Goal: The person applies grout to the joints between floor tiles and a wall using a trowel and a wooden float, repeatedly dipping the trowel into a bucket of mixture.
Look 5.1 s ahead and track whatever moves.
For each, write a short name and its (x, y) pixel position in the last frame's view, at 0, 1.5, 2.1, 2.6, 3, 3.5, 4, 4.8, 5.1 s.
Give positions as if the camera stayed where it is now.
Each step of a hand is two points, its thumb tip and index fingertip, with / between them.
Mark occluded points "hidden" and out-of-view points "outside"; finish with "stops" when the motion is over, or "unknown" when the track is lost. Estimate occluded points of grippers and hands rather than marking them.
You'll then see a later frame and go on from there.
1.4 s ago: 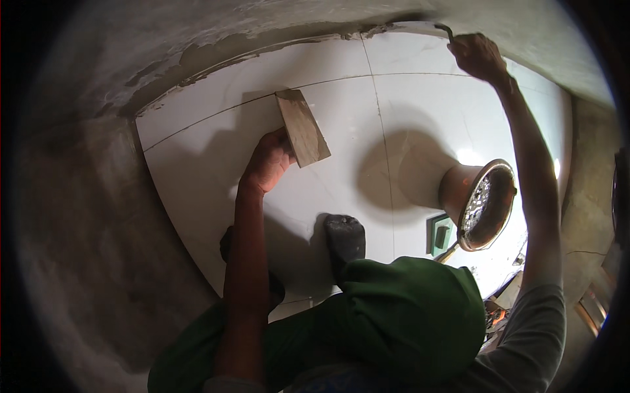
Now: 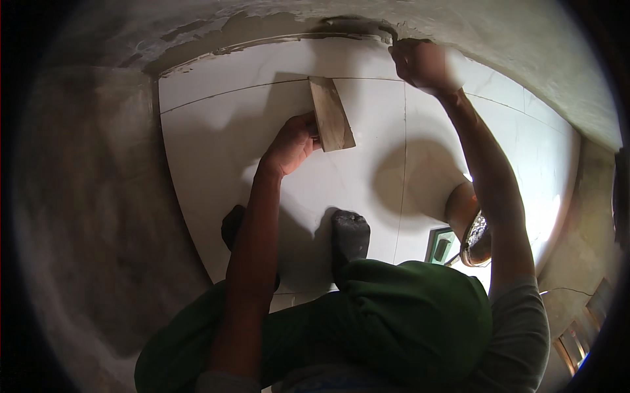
wooden float: (332, 115) (320, 116) (331, 113) (324, 114) (332, 111) (328, 111) (366, 112) (417, 137) (424, 81)
metal trowel with wooden handle: (376, 28) (443, 43) (434, 41) (381, 27) (345, 30) (404, 22) (483, 240) (479, 252) (479, 252)
left hand: (324, 126)/(334, 114) (314, 125)/(323, 112) (327, 122)/(335, 109) (319, 126)/(328, 111) (327, 121)/(337, 110) (317, 119)/(326, 112) (357, 120)/(366, 107) (390, 150)/(389, 162) (250, 125)/(236, 136)
right hand: (395, 52)/(401, 57) (465, 63)/(469, 69) (458, 63)/(460, 65) (403, 49)/(406, 54) (371, 46)/(374, 51) (423, 61)/(427, 71) (494, 274)/(495, 279) (437, 148)/(420, 129) (442, 90)/(427, 79)

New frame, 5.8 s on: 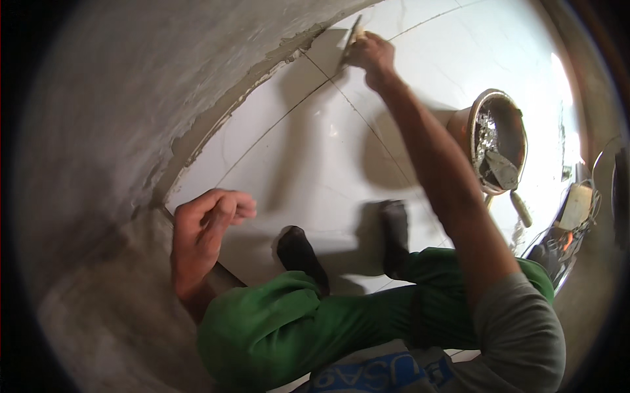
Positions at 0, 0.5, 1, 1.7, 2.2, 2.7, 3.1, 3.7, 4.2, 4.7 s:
wooden float: (351, 42) (297, 71) (254, 106) (325, 53) (334, 48) (237, 123) (250, 123) (210, 162) (220, 155) (233, 144)
left hand: (232, 193)/(248, 204) (317, 241)/(309, 205) (246, 286)/(248, 251) (234, 305)/(244, 270) (203, 217)/(203, 211) (217, 231)/(213, 228) stops
right hand: (358, 32)/(352, 36) (307, 65)/(311, 57) (262, 105)/(264, 92) (333, 47)/(322, 48) (338, 39)/(336, 35) (240, 119)/(249, 106) (250, 121)/(258, 109) (210, 162)/(213, 149) (219, 152)/(230, 137) (231, 142)/(239, 126)

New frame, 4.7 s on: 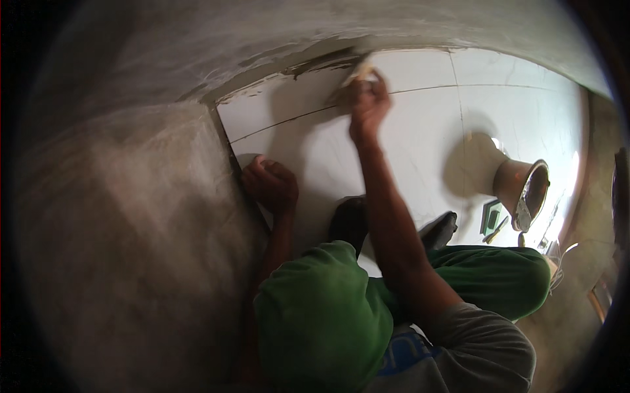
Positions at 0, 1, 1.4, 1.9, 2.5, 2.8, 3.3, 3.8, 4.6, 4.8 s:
wooden float: (352, 79) (291, 87) (305, 82) (351, 71) (328, 93) (461, 67) (428, 49) (447, 56) (496, 57) (454, 57)
left hand: (269, 164)/(261, 159) (274, 160)/(264, 155) (273, 161)/(264, 157) (276, 161)/(266, 156) (270, 161)/(263, 157) (267, 164)/(260, 160) (252, 164)/(243, 161) (238, 177)/(232, 177) (237, 163)/(237, 166) (306, 73)/(289, 68)
right hand: (357, 76)/(366, 67) (294, 84)/(307, 74) (311, 81)/(324, 71) (358, 65)/(369, 65) (336, 93)/(341, 82) (472, 73)/(472, 67) (444, 53)/(443, 52) (458, 58)/(455, 56) (501, 58)/(498, 54) (468, 64)/(464, 56)

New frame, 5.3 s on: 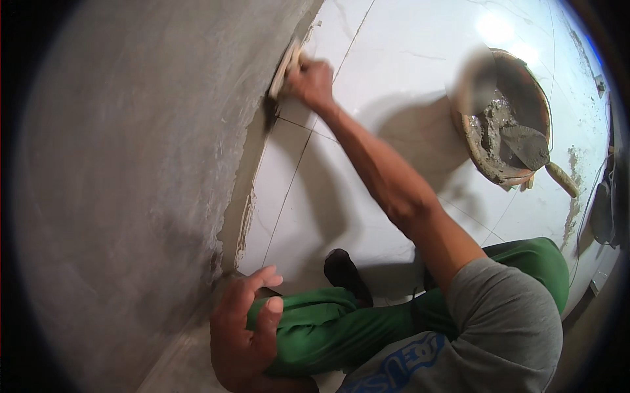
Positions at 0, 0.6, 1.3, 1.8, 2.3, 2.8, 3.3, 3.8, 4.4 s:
wooden float: (285, 69) (333, 109) (339, 89) (328, 103) (320, 120) (315, 122) (328, 61) (294, 75) (284, 90)
left hand: (288, 312)/(265, 272) (437, 385)/(438, 327) (506, 373)/(532, 328) (504, 348)/(525, 305) (486, 360)/(507, 322) (455, 372)/(473, 343) (307, 365)/(294, 334) (287, 332)/(273, 287) (279, 342)/(254, 299)
right hand: (291, 67)/(300, 64) (343, 89)/(328, 90) (345, 97)/(341, 83) (358, 87)/(334, 87) (350, 91)/(329, 100) (351, 106)/(336, 115) (335, 54)/(329, 58) (297, 68)/(298, 74) (289, 82)/(289, 89)

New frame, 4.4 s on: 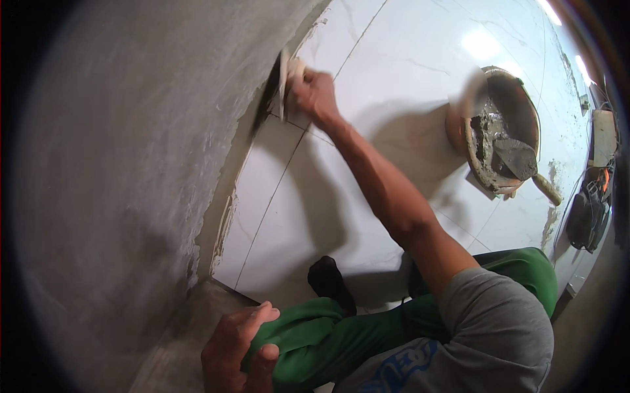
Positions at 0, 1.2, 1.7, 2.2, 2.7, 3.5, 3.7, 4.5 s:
wooden float: (286, 84) (321, 31) (351, 7) (303, 64) (267, 114) (288, 96) (328, 37) (283, 100)
left hand: (291, 359)/(264, 313) (287, 349)/(275, 311) (279, 347)/(267, 309) (274, 346)/(271, 311) (279, 345)/(271, 306) (278, 354)/(270, 314) (266, 353)/(260, 314) (273, 350)/(269, 313)
right hand: (293, 75)/(291, 83) (327, 16)/(326, 22) outside (309, 56)/(308, 52) (276, 106)/(287, 88) (297, 86)/(309, 68) (333, 30)/(331, 25) (293, 92)/(297, 78)

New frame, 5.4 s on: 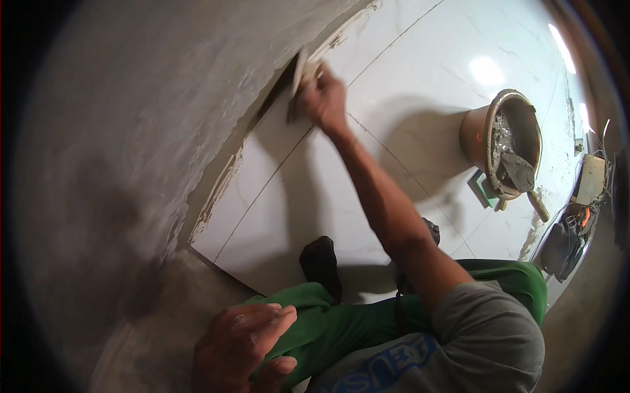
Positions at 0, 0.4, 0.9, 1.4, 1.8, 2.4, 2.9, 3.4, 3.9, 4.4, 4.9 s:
wooden float: (300, 84) (391, 18) (336, 53) (279, 113) (242, 162) (249, 178) (238, 150) (315, 54) (234, 169) (340, 38) (365, 32)
left hand: (292, 356)/(289, 315) (279, 373)/(278, 334) (273, 372)/(277, 334) outside/(259, 363) outside/(258, 370) outside/(257, 359) outside/(257, 361) outside/(248, 361) outside/(258, 352) (277, 391)/(261, 347) (302, 368)/(289, 322)
right hand: (314, 68)/(319, 61) (399, 11)/(394, 8) (342, 46)/(344, 42) (282, 108)/(288, 93) (247, 157)/(258, 135) (254, 176)/(264, 154) (245, 144)/(256, 127) (323, 47)/(326, 37) (245, 156)/(254, 134) (350, 30)/(344, 28) (377, 26)/(375, 23)

